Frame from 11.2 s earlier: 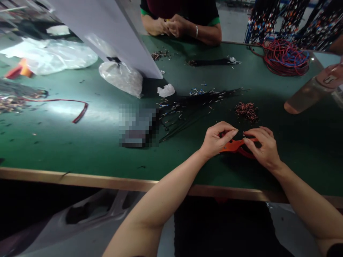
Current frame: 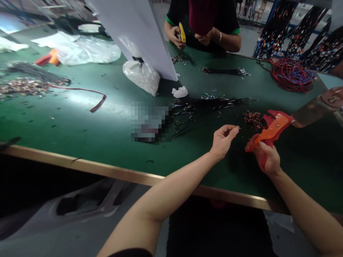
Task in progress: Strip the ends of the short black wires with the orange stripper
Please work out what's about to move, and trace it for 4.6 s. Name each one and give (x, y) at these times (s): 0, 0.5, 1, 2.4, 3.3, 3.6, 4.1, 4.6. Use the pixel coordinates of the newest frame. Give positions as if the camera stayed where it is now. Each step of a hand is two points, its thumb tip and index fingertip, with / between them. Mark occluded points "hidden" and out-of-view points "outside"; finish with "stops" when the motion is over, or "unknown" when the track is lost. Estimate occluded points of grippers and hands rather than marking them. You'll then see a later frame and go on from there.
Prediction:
orange and red wire stripper: (272, 131) (291, 132) (281, 137) (307, 135) (303, 132) (313, 131) outside outside
short black wire: (238, 128) (222, 116) hidden hidden hidden hidden hidden hidden
left hand: (241, 128)/(238, 130) (223, 113)/(221, 115) (205, 97)/(204, 94) (246, 159)/(244, 141) (249, 125)/(241, 114) (264, 154)/(263, 138) (273, 162)/(272, 145) (240, 131)/(234, 116)
right hand: (259, 142)/(254, 139) (273, 138)/(274, 134) (269, 147)/(269, 140) (291, 139)/(293, 134) (287, 139)/(289, 133) (294, 137)/(295, 132) (319, 136)/(316, 129) (320, 136)/(314, 130)

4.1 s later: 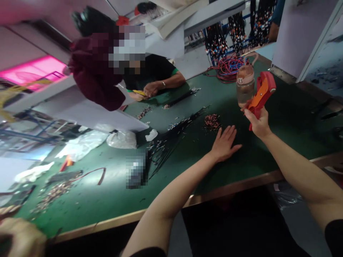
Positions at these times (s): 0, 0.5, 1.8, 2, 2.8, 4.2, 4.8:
orange and red wire stripper: (261, 96) (262, 95) (253, 105) (252, 106) (238, 116) (217, 149) (215, 149)
left hand: (241, 146)/(238, 131) (207, 135)/(199, 126) (219, 133)/(206, 125) (220, 123)/(210, 119) (180, 143)/(179, 142) (181, 128)/(182, 128) (181, 127)/(186, 125)
right hand: (245, 110)/(246, 103) (246, 109)/(245, 105) (240, 115)/(240, 111) (239, 116)/(240, 112) (230, 127)/(231, 121) (223, 141)/(221, 139) (217, 153)/(221, 157)

